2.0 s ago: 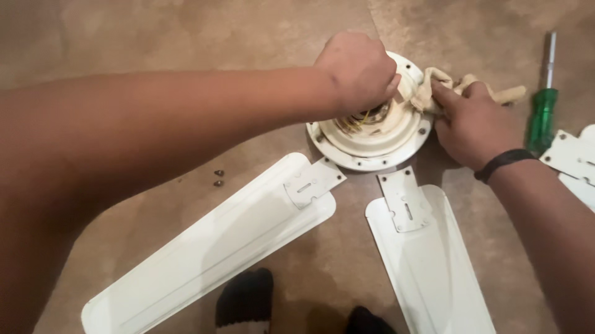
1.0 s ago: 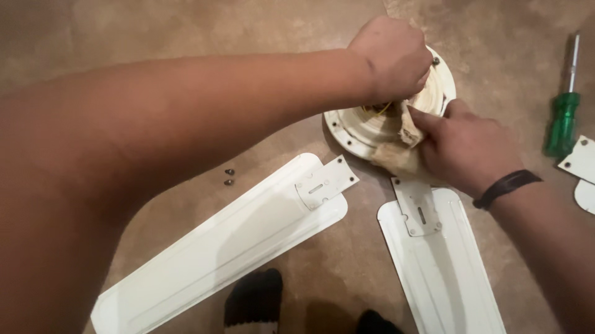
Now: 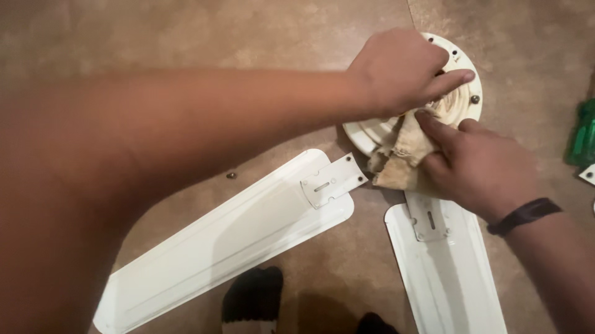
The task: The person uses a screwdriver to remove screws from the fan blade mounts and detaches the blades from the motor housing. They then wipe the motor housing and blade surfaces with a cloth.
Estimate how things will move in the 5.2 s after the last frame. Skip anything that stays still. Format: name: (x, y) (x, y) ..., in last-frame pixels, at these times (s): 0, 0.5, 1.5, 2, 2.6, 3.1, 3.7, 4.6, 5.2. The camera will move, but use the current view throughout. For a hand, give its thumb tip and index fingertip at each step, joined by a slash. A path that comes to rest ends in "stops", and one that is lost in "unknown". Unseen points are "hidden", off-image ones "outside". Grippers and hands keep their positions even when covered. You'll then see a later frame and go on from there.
beige cleaning cloth: (405, 153) (400, 162) (428, 138) (406, 160) (425, 166) (435, 150) (427, 169) (446, 122) (430, 121)
round white fan motor housing: (412, 98) (418, 96) (412, 95) (417, 104) (410, 112) (415, 111) (418, 109) (415, 92) (420, 81)
left hand: (459, 80)/(426, 70) (398, 132)/(383, 40) (379, 113)/(429, 31) (379, 113)/(423, 48) (370, 117)/(425, 56) (377, 114)/(430, 52) (397, 121)/(393, 38) (385, 100)/(436, 36) (387, 114)/(431, 25)
right hand: (432, 155)/(420, 110) (425, 161)/(414, 120) (456, 130)/(446, 96) (426, 160)/(411, 120) (444, 155)/(421, 130) (430, 173)/(441, 120) (447, 161)/(430, 124) (468, 132)/(442, 96) (435, 152)/(423, 112)

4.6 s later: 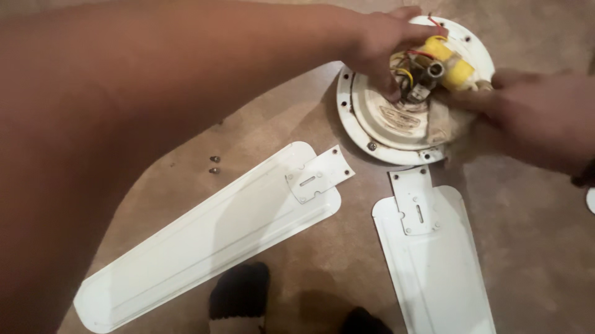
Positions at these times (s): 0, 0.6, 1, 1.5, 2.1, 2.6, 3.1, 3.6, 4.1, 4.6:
beige cleaning cloth: (446, 125) (429, 124) (472, 97) (454, 139) (420, 135) (467, 114) (492, 73) (518, 59) (505, 75) (536, 51)
round white fan motor housing: (416, 90) (422, 78) (417, 79) (425, 90) (422, 86) (430, 95) (427, 91) (432, 94) stops
left hand: (383, 96)/(443, 29) (384, 112)/(439, 16) (388, 108)/(436, 15) (388, 107)/(409, 22) (396, 84)/(412, 42) (413, 88)/(427, 58) (408, 92)/(454, 13) (443, 88)/(475, 33) (443, 84)/(473, 39) (425, 65)/(489, 33)
right hand: (468, 138)/(444, 97) (432, 157)/(422, 113) (477, 118)/(484, 67) (440, 179)/(436, 128) (435, 169)/(416, 119) (489, 127)/(488, 80) (527, 75)/(530, 41) (503, 65)/(563, 31) (505, 66)/(528, 54) (555, 30)/outside

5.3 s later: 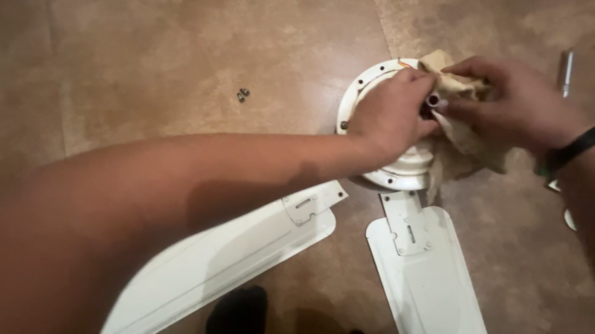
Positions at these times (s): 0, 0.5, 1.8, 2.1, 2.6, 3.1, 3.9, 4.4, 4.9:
beige cleaning cloth: (460, 116) (469, 103) (462, 130) (464, 155) (462, 155) (496, 128) (486, 114) (480, 164) (476, 168)
round white fan motor housing: (404, 123) (410, 127) (408, 132) (412, 130) (414, 133) (408, 130) (411, 136) (428, 136) (424, 137)
left hand: (436, 123)/(436, 79) (429, 136)/(434, 103) (424, 144)/(439, 92) (431, 140)/(443, 90) (442, 136)/(440, 89) (457, 121)/(449, 88) (414, 169)/(419, 71) (424, 165)/(435, 96) (453, 141)/(431, 115)
right hand: (445, 103)/(450, 82) (471, 153)/(461, 120) (456, 118)/(458, 105) (455, 178)/(457, 158) (472, 142)/(479, 138) (529, 121)/(539, 113) (460, 162)/(466, 142) (445, 201)/(435, 168) (454, 188)/(451, 170)

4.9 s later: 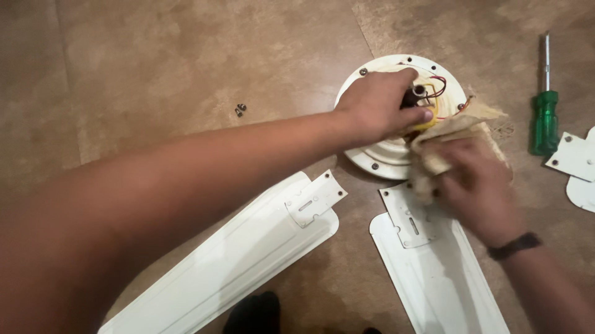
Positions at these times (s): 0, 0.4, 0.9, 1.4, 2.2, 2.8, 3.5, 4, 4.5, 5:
beige cleaning cloth: (456, 139) (502, 118) (443, 77) (440, 96) (461, 128) (496, 133) (453, 103) (446, 174) (453, 166) (517, 114)
round white fan motor housing: (402, 117) (398, 119) (396, 117) (394, 124) (398, 125) (404, 133) (395, 133) (399, 131) (407, 130) (398, 123)
left hand: (427, 116)/(406, 95) (418, 118)/(424, 59) (411, 115)/(403, 94) (405, 122)/(416, 98) (410, 120)/(399, 104) (408, 129)/(410, 108) (397, 129)/(408, 114) (399, 131)/(404, 115) (402, 128)/(404, 112) (395, 120)/(399, 101)
right hand: (438, 162)/(433, 145) (508, 132)/(519, 120) (446, 126)/(440, 106) (462, 135)/(450, 107) (459, 165)/(453, 142) (496, 148)/(493, 126) (450, 148)/(454, 128) (405, 222)/(382, 199) (426, 205)/(414, 179) (478, 178)/(489, 144)

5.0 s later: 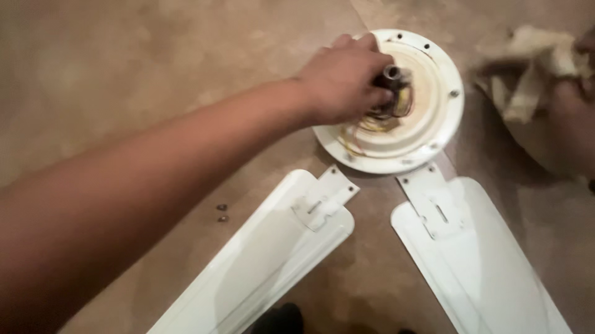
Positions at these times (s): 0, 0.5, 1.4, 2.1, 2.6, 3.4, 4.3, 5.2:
beige cleaning cloth: (530, 72) (531, 100) (531, 100) (491, 111) (363, 152) (473, 77) (482, 54) (360, 144)
round white fan motor housing: (389, 102) (382, 110) (380, 101) (385, 94) (387, 93) (381, 91) (391, 99) (397, 93)
left hand: (384, 99)/(387, 76) (387, 107)/(397, 82) (378, 99)/(375, 78) (383, 92)/(383, 74) (387, 94)/(395, 69) (387, 90)/(396, 74) (394, 92)/(407, 62) (399, 90)/(409, 65)
right hand: (491, 149)/(499, 107) (434, 84)/(445, 54) (444, 130)/(455, 126) (486, 146)/(512, 110) (398, 180)/(385, 132) (494, 121)/(520, 64) (458, 153)/(461, 113) (417, 169)/(418, 136)

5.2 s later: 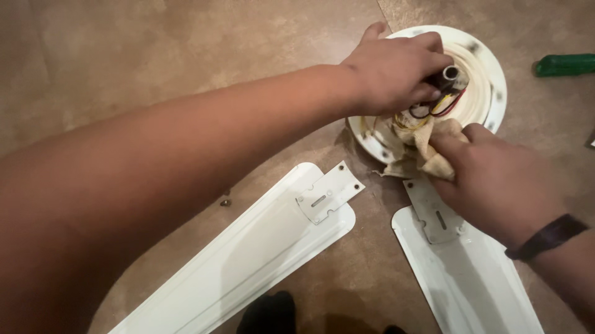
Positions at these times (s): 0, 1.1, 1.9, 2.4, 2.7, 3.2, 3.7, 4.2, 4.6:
beige cleaning cloth: (423, 147) (409, 150) (481, 60) (497, 96) (494, 91) (474, 124) (467, 191) (320, 221) (408, 208)
round white fan motor housing: (428, 100) (433, 103) (441, 99) (432, 94) (441, 94) stops
white fan blade: (237, 256) (237, 256) (237, 256) (237, 256) (237, 256) (237, 256) (237, 256) (246, 246) (258, 227)
left hand: (431, 97)/(442, 74) (427, 100)/(443, 74) (435, 126)/(427, 82) (437, 123)/(413, 79) (415, 140)/(417, 60) (423, 154)/(396, 60) (321, 209)/(307, 148) (273, 278)/(245, 218) (308, 257)/(275, 206)
right hand: (439, 178)/(442, 145) (408, 185)/(410, 153) (486, 85)/(484, 47) (476, 124)/(485, 84) (480, 121)/(488, 84) (451, 164)/(473, 129) (449, 230)/(466, 201) (330, 245)/(305, 229) (453, 229)/(401, 206)

